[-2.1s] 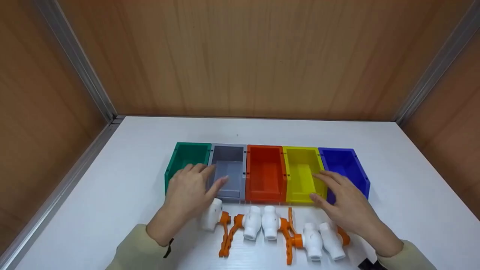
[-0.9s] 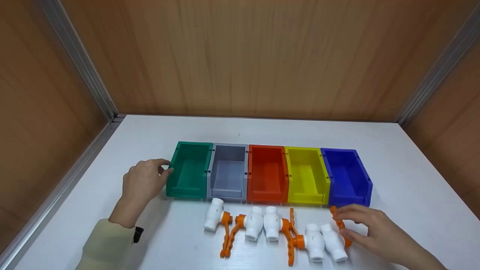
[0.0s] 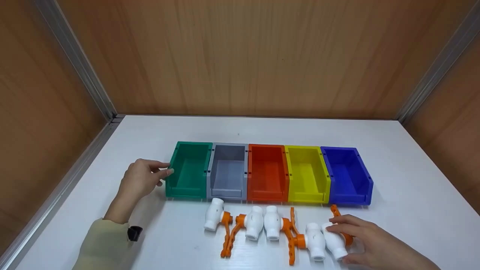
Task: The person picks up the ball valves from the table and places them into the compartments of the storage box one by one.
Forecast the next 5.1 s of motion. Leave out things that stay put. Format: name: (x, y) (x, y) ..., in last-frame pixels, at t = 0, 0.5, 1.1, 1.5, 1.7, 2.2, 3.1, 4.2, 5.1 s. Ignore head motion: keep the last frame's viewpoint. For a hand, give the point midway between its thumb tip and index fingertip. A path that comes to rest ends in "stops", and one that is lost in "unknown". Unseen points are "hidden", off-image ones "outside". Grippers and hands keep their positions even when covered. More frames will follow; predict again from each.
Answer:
white ball valve with orange handle: (336, 241) (336, 241) (337, 238) (342, 235) (345, 231) (350, 212) (347, 179) (340, 179) (340, 180)
right hand: (327, 248) (328, 252) (330, 250) (333, 245) (335, 241) (340, 222) (340, 184) (332, 177) (339, 176)

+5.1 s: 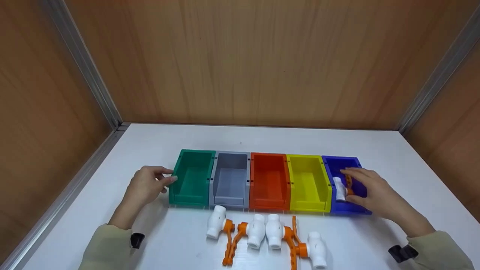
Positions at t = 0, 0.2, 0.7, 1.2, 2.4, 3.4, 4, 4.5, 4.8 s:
white ball valve with orange handle: (315, 250) (315, 250) (315, 250) (315, 250) (315, 250) (320, 243) (324, 212) (317, 194) (311, 190)
right hand: (340, 185) (341, 188) (337, 205) (321, 223) (303, 259) (307, 256) (313, 223) (308, 203) (302, 196)

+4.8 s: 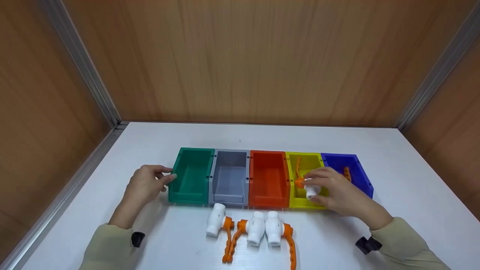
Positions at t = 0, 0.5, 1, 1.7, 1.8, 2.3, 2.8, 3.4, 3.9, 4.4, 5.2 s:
white ball valve with orange handle: (275, 229) (275, 229) (275, 229) (275, 229) (275, 229) (275, 229) (275, 229) (275, 229) (274, 228) (275, 229) (276, 215)
right hand: (301, 193) (299, 191) (300, 191) (300, 193) (301, 192) (307, 193) (305, 202) (286, 218) (268, 233) (265, 234) (269, 222)

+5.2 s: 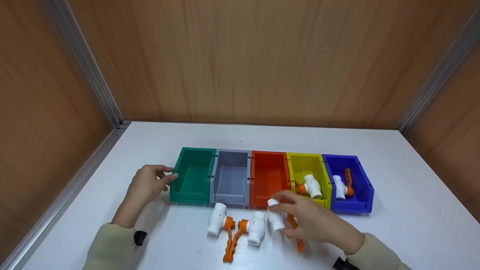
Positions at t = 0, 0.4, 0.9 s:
white ball valve with orange handle: (277, 215) (274, 194) (269, 175)
right hand: (269, 222) (268, 201) (262, 179)

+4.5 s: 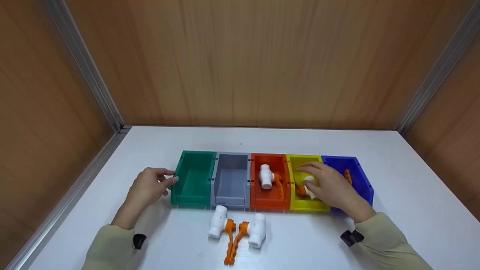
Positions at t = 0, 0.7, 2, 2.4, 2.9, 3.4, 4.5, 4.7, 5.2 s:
white ball valve with orange handle: (257, 229) (257, 229) (257, 229) (257, 229) (256, 230) (257, 231) (257, 217) (251, 204) (241, 175)
left hand: (172, 177) (170, 179) (226, 198) (252, 221) (260, 236) (261, 238) (262, 224) (255, 211) (244, 179)
right hand: (296, 177) (347, 180) (360, 185) stops

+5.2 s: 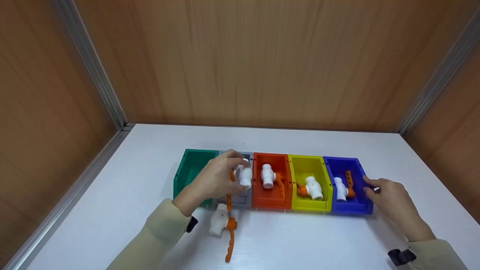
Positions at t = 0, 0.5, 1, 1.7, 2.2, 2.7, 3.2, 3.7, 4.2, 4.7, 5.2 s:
white ball valve with orange handle: (243, 174) (240, 160) (240, 166) (240, 173) stops
white ball valve with orange handle: (220, 221) (220, 221) (220, 221) (220, 221) (220, 221) (220, 221) (220, 221) (220, 221) (220, 220) (215, 214) (203, 196)
left hand: (247, 178) (243, 164) (242, 169) (242, 173) (242, 175) (244, 176) (233, 195) (224, 224) (224, 229) (217, 224) (206, 204)

